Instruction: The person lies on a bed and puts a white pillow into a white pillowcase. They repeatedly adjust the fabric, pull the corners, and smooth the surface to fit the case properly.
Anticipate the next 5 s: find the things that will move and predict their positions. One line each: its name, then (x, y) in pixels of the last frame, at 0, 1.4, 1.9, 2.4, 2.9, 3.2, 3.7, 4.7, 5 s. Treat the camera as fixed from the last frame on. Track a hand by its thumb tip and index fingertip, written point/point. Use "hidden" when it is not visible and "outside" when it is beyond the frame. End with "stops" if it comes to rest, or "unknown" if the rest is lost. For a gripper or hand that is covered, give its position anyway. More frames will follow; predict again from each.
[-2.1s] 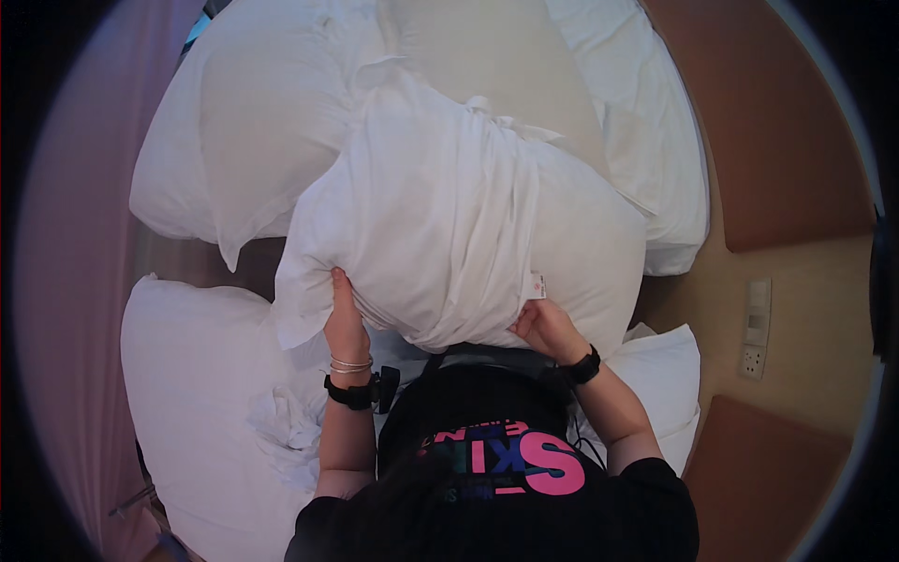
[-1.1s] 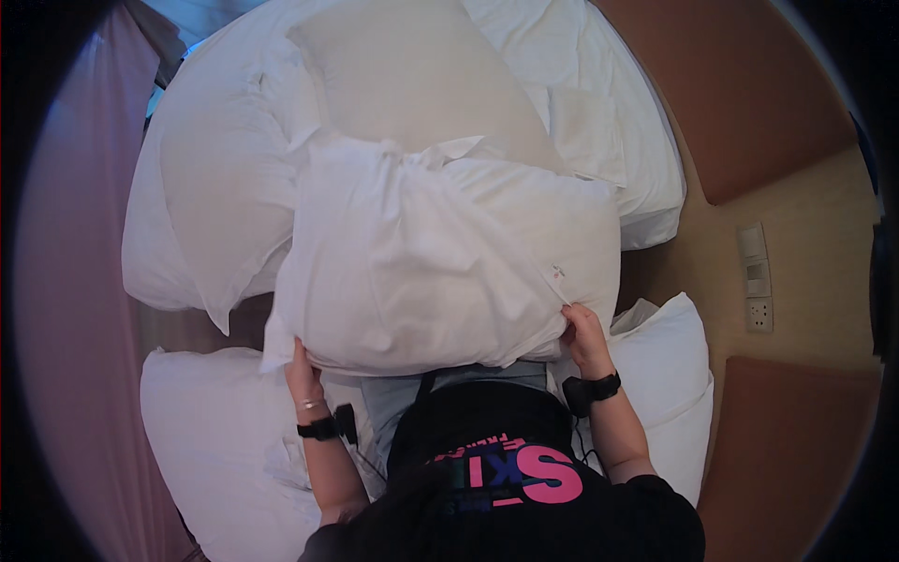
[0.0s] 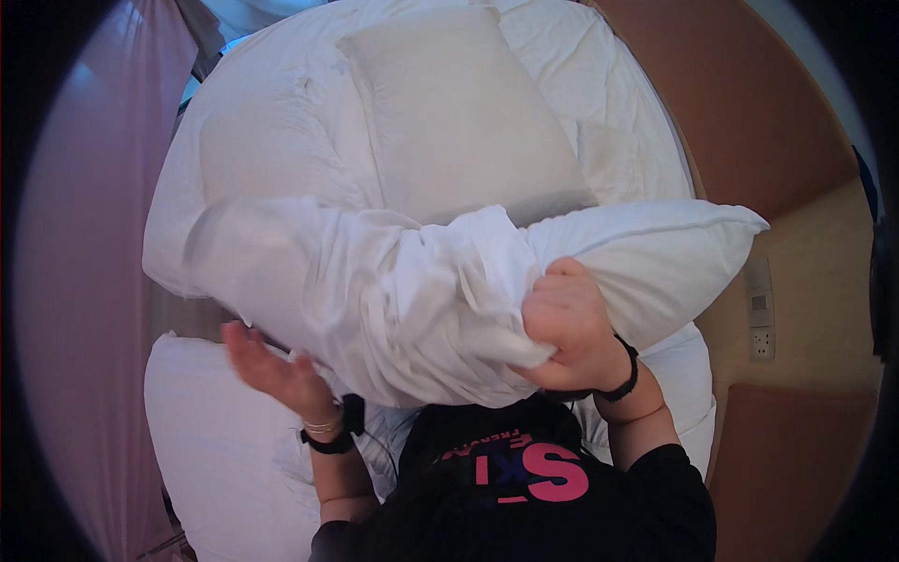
white pillow: (604, 267) (488, 299) (484, 280) (494, 273) (489, 265) (518, 255) (495, 285) (512, 307) (529, 321)
white pillowcase: (393, 295) (455, 304) (438, 280) (456, 270) (443, 262) (445, 255) (406, 248) (395, 280) (404, 284)
left hand: (300, 355)/(234, 329) (266, 322)/(263, 311) (318, 346)/(311, 340) (370, 329)/(316, 314) (332, 352)/(349, 340) (302, 353)/(315, 330) (384, 297)/(328, 273) (518, 435)/(507, 432) (524, 433)/(512, 429)
right hand: (508, 354)/(537, 336) (636, 256)/(643, 242) (511, 359)/(509, 336) (598, 308)/(590, 304) (592, 294)/(586, 289) (630, 291)/(613, 278) (591, 326)/(582, 335) (584, 313)/(555, 303) (546, 403)/(549, 392)

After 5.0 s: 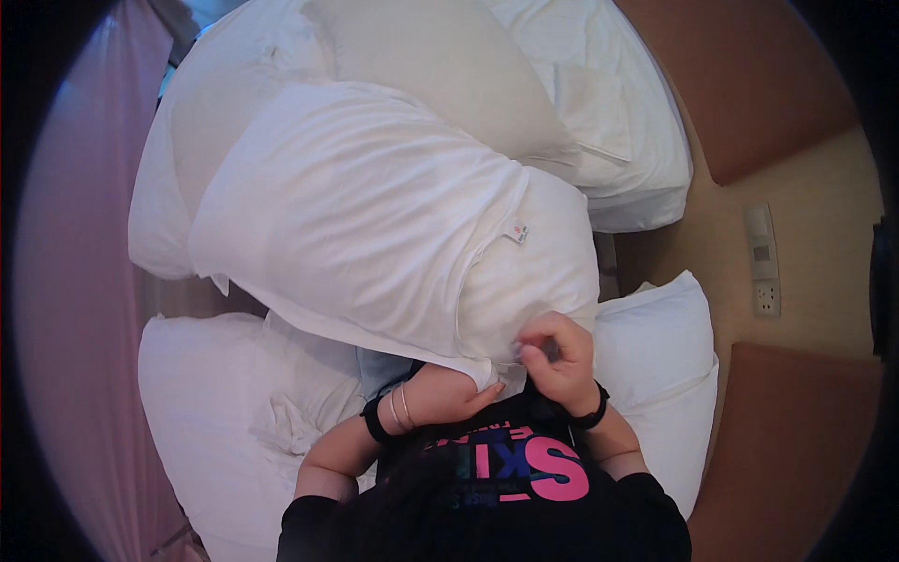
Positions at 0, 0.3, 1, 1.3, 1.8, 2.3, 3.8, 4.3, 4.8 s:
white pillow: (499, 260) (518, 246) (512, 258) (521, 249) (639, 201) (547, 290) (410, 212) (410, 213) (468, 212)
white pillowcase: (358, 225) (370, 211) (371, 217) (361, 217) (425, 180) (413, 180) (544, 224) (544, 234) (562, 217)
left hand: (501, 390)/(488, 386) (491, 391)/(492, 371) (313, 284)/(328, 269) (353, 307)/(362, 293) (477, 303)/(481, 268) (468, 305)/(494, 205) (420, 284)/(420, 268) (451, 350)/(454, 320) (426, 293)/(432, 281)
right hand: (520, 352)/(523, 340) (465, 326)/(475, 321) (570, 275)/(584, 263) (586, 246)/(581, 226) (729, 315)/(740, 287) (563, 395)/(566, 383) (709, 190)/(707, 182) (405, 296)/(381, 275) (571, 241)/(551, 241)

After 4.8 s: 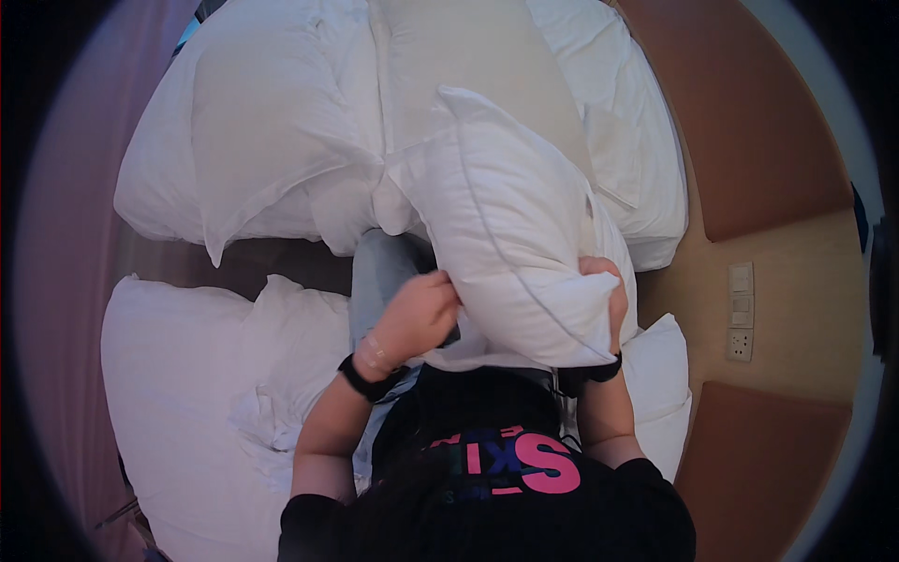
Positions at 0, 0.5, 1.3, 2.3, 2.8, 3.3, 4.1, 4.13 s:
white pillow: (513, 232) (540, 237) (495, 250) (512, 244) (500, 248) (497, 259) (506, 287) (508, 285)
white pillowcase: (597, 253) (616, 264) (595, 271) (586, 280) (583, 275) (586, 258) (573, 268) (575, 266)
left hand: (456, 302)/(463, 291) (549, 365)/(572, 347) (458, 373)/(475, 341) (495, 350)/(466, 350) (510, 348)/(475, 351) (489, 355)/(464, 358) (429, 286)/(416, 260) (436, 288)/(420, 262)
right hand: (601, 275)/(582, 272) (622, 285)/(612, 290) (515, 372)/(480, 347) (499, 352)/(475, 346) (456, 349)/(439, 328) (447, 171)/(448, 126) (472, 298)/(477, 277) (470, 296)/(474, 274)

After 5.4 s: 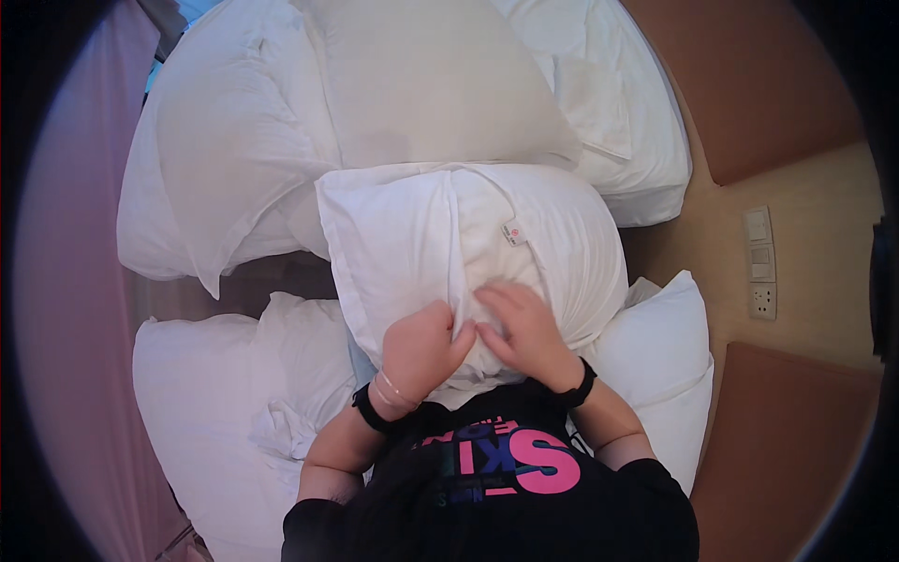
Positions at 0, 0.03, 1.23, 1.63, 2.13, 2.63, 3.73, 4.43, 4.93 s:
white pillow: (494, 267) (494, 265) (492, 247) (535, 242) (413, 264) (404, 276) hidden hidden hidden
white pillowcase: (471, 267) (470, 265) (474, 249) (465, 257) (416, 263) (410, 274) (429, 282) (431, 296) (423, 290)
left hand: (464, 323)/(442, 325) (463, 320)/(444, 322) (473, 270)/(466, 271) (345, 335)/(357, 327) (313, 334)/(319, 328) (322, 321)/(312, 327) (394, 284)/(395, 283) (361, 256)/(333, 241) (402, 304)/(393, 306)
right hand: (489, 326)/(490, 287) (482, 330)/(480, 292) (429, 334)/(406, 316) (452, 322)/(434, 298) (351, 357)/(322, 338) (356, 356)/(332, 346) (387, 375)/(354, 360) (411, 414)/(422, 402) (474, 175)/(482, 164)

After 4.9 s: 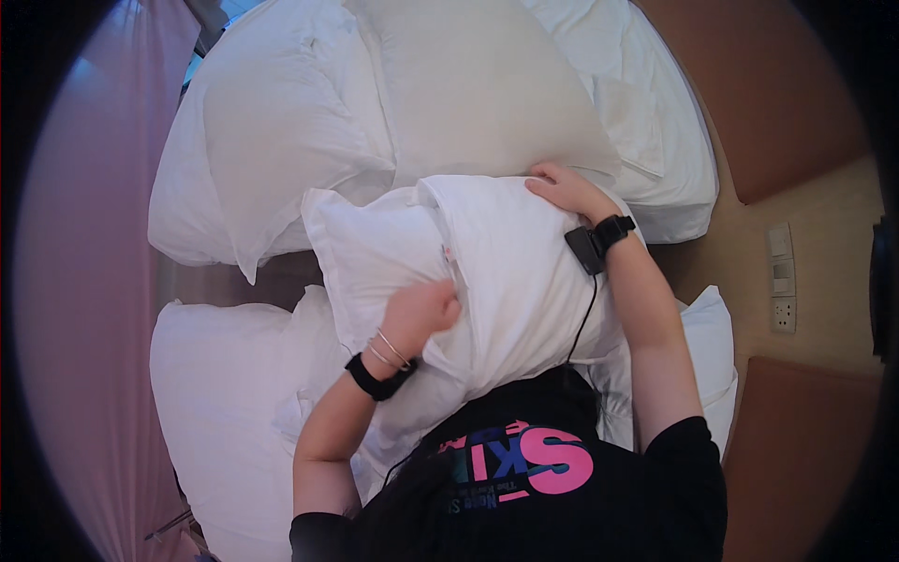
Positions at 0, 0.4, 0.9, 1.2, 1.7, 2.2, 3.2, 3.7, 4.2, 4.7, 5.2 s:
white pillowcase: (471, 288) (480, 289) (495, 218) (489, 225) (515, 216) (501, 208) (517, 205) (511, 213) (504, 217) stops
left hand: (451, 298)/(441, 300) (452, 322)/(443, 323) (425, 276)/(420, 278) (467, 273)/(457, 276) (489, 274)/(488, 269) (476, 242)/(466, 219) (438, 116)/(450, 124) (452, 174)/(461, 165) (461, 254)/(466, 224) (460, 215)/(462, 184) (476, 202)/(476, 170)
right hand: (524, 183)/(530, 175) (537, 215)/(547, 233) (510, 197)/(532, 196) (487, 217)/(511, 212) (441, 268)/(455, 268) (485, 250)/(490, 264) (457, 260)/(469, 259) (467, 278)/(480, 285) (452, 309)/(467, 313) (450, 288)/(462, 292) (475, 221)/(495, 227)

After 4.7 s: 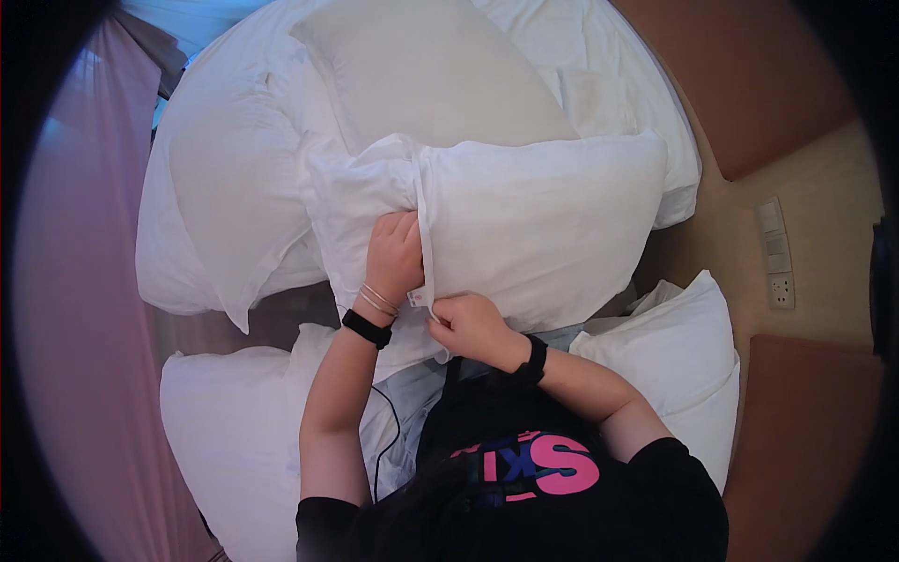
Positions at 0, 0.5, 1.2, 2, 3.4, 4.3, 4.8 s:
left hand: (432, 247)/(429, 214) (445, 232)/(441, 198) (447, 229)/(449, 199) (425, 168)/(434, 164) (463, 295)/(454, 277) (409, 181)/(406, 201) (395, 133)/(406, 141)
right hand: (432, 323)/(445, 324) (445, 256)/(467, 259) (423, 256)/(438, 261) (413, 280)/(428, 280) (457, 330)/(460, 329) (426, 306)/(435, 305) (408, 296)/(424, 302)

